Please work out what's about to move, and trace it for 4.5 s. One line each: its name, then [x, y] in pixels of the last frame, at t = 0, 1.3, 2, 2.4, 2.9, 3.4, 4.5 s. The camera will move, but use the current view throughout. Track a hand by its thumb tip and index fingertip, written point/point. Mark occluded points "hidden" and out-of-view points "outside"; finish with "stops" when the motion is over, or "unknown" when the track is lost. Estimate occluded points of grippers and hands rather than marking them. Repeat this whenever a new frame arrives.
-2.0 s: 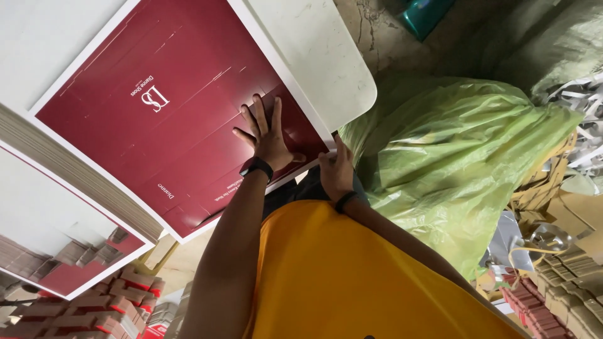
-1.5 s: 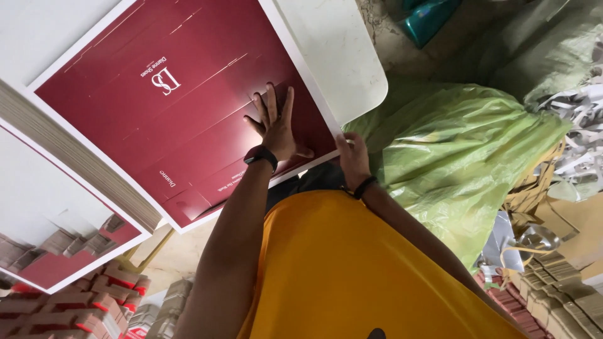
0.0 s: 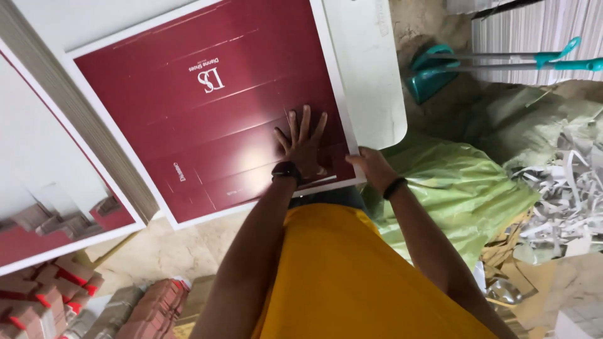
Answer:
maroon cardboard offcut frames with white border: [118, 111] [122, 113] [129, 103] [125, 105] [80, 116] [109, 93] [142, 78]
left hand: [320, 169]/[324, 111] [289, 96]/[263, 42] [261, 13]/outside [264, 8]/outside [166, 72]/[128, 72] [55, 95]/[61, 96] [112, 126]/[85, 109]
right hand: [344, 151]/[346, 154] [285, 83]/[307, 100] outside outside [216, 72]/[229, 68] [308, 55]/[324, 25] [156, 89]/[172, 104]

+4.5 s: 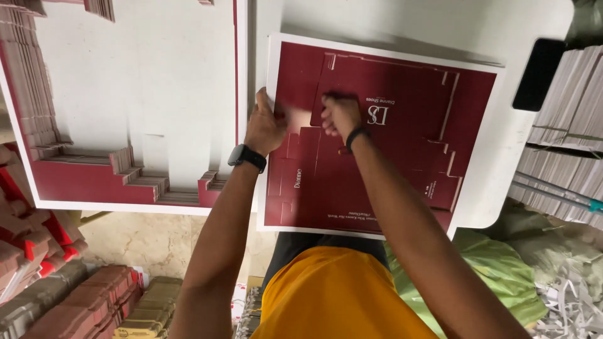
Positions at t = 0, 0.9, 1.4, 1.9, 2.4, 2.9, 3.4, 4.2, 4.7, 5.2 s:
maroon cardboard offcut frames with white border: [297, 85] [293, 95] [295, 89] [298, 95] [288, 98] [291, 106] [290, 106] [300, 107] [296, 95] [299, 92]
left hand: [285, 120]/[269, 94] [278, 153]/[265, 135] [278, 165]/[266, 149] [284, 173]/[264, 156] [280, 213]/[258, 207] [270, 218]/[267, 223] [281, 210]/[278, 217] [291, 226]/[274, 223] [297, 189]/[265, 190] [285, 150]/[263, 155]
right hand: [321, 103]/[321, 119] [299, 155]/[302, 168] [282, 178]/[297, 191] [284, 172]/[292, 187] [287, 217]/[305, 227] [283, 222]/[302, 229] [285, 217]/[302, 227] [338, 171]/[341, 182] [336, 139]/[339, 159] [331, 143]/[337, 161]

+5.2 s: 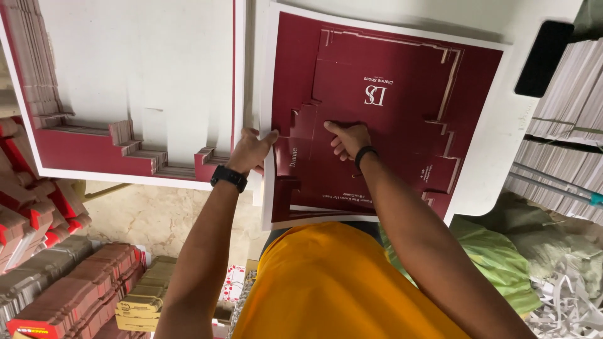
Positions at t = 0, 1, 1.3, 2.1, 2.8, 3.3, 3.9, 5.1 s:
maroon cardboard offcut frames with white border: [294, 71] [308, 69] [303, 60] [328, 98] [360, 95] [314, 150] outside outside
left hand: [279, 129]/[257, 134] [300, 152]/[296, 148] [305, 155]/[308, 156] [416, 229]/[406, 248] [462, 244]/[441, 271] [336, 230]/[327, 250] outside outside
right hand: [325, 124]/[332, 143] [330, 128]/[331, 142] [420, 181]/[427, 176] [435, 212]/[446, 198] [457, 215]/[458, 199] [518, 214]/[532, 197] [472, 248]/[464, 231] [180, 86]/[129, 40]

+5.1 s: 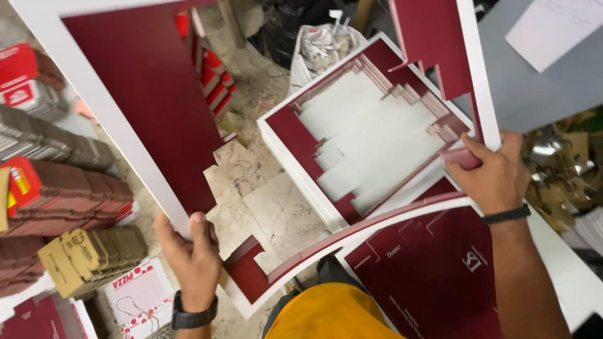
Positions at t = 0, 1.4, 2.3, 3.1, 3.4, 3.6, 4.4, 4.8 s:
maroon cardboard offcut frames with white border: [151, 104] [296, 126] [289, 131] stops
stack of maroon Dianne shoe box blanks: [443, 278] [443, 278] [443, 278] [443, 278] [443, 278] [443, 278] [443, 278] [456, 270]
left hand: [198, 214]/[183, 204] [314, 179]/[309, 184] [355, 206]/[345, 191] [345, 203]/[343, 199] [355, 205]/[346, 187] [368, 212]/[361, 192] [316, 302]/[315, 289] [336, 312]/[332, 301]
right hand: [454, 164]/[465, 136] [447, 130]/[442, 116] [443, 131]/[441, 116] [447, 130]/[442, 119] [448, 131]/[452, 109] [459, 190]/[470, 176] outside outside

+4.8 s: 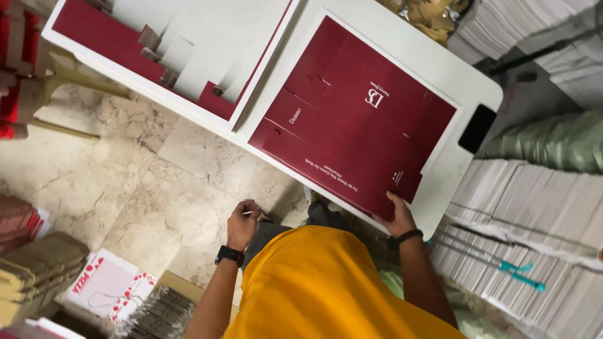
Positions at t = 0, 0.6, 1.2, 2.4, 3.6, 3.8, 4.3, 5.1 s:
stack of maroon Dianne shoe box blanks: [358, 121] [362, 137] [227, 117] outside outside outside outside outside
left hand: [259, 209]/[254, 202] [353, 143]/[348, 156] [239, 297]/[229, 269] outside outside [58, 338]/[68, 332] outside outside
right hand: [384, 190]/[384, 198] [419, 185]/[417, 188] [324, 211]/[308, 193] outside outside [2, 326]/[2, 320] outside outside

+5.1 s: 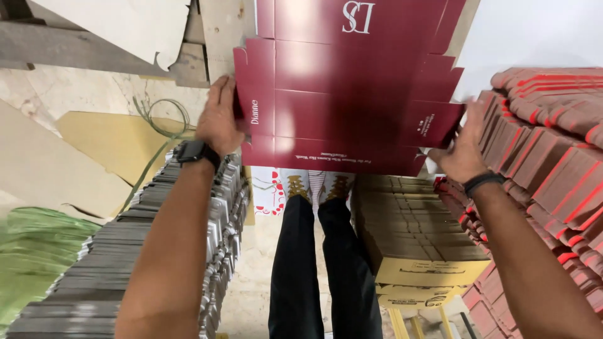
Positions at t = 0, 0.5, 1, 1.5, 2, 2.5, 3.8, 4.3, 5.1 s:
stack of maroon Dianne shoe box blanks: [351, 75] [350, 72] [348, 79] [345, 73] [344, 83] [352, 76] outside hidden hidden
left hand: [239, 134]/[236, 78] [233, 115]/[224, 73] [233, 116]/[233, 81] [264, 185]/[233, 163] [254, 155]/[240, 138] [249, 155]/[242, 141] outside outside outside
right hand: [433, 151]/[471, 98] [435, 127]/[471, 91] [422, 129]/[444, 99] [439, 129]/[451, 100] [435, 134]/[457, 104] [437, 138]/[446, 123] unknown

